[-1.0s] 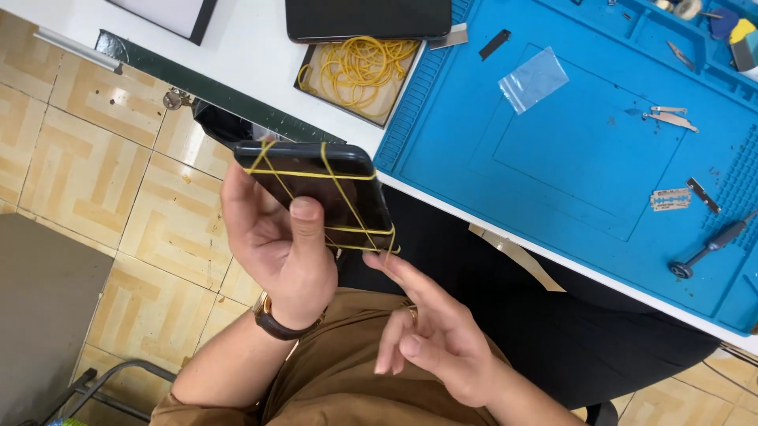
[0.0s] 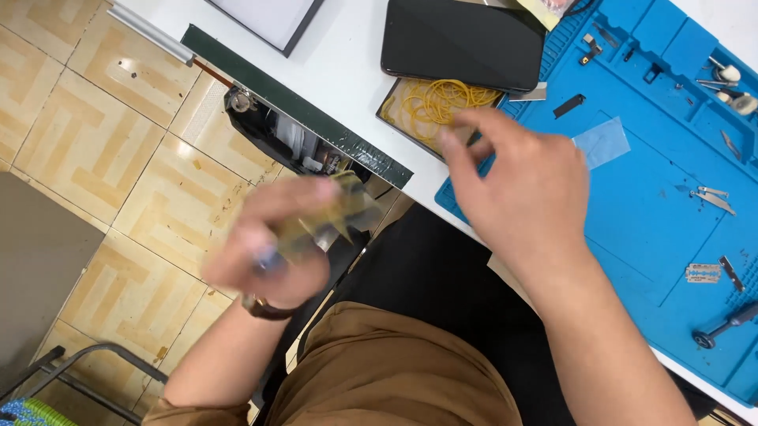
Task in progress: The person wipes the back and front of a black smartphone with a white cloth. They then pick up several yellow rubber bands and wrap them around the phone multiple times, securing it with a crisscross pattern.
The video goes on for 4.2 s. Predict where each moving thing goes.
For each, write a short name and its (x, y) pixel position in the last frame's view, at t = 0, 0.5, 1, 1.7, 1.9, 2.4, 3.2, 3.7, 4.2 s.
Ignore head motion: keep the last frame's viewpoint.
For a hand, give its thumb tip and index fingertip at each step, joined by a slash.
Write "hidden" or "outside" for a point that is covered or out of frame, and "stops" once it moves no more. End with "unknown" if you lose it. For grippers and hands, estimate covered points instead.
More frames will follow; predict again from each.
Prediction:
black smartphone wrapped in rubber bands: (317, 221) (463, 365) (431, 307) (418, 294) (422, 291) (424, 284) (402, 264) (428, 305) (455, 391)
yellow rubber band: hidden hidden hidden hidden hidden hidden (474, 207) (553, 302) hidden
left hand: (301, 220)/(276, 231) outside (419, 274)/(422, 234) (412, 255)/(388, 221) (425, 259)/(430, 244) (441, 284)/(438, 272) (415, 254)/(404, 253) (443, 296)/(435, 289) (468, 388)/(467, 367)
right hand: (446, 135)/(454, 119) (466, 113)/(488, 123) (461, 100)/(483, 112) (460, 110)/(464, 111) (455, 105)/(450, 90) (455, 99)/(449, 80) (488, 208)/(487, 214) (575, 328)/(545, 283) (489, 399)/(467, 368)

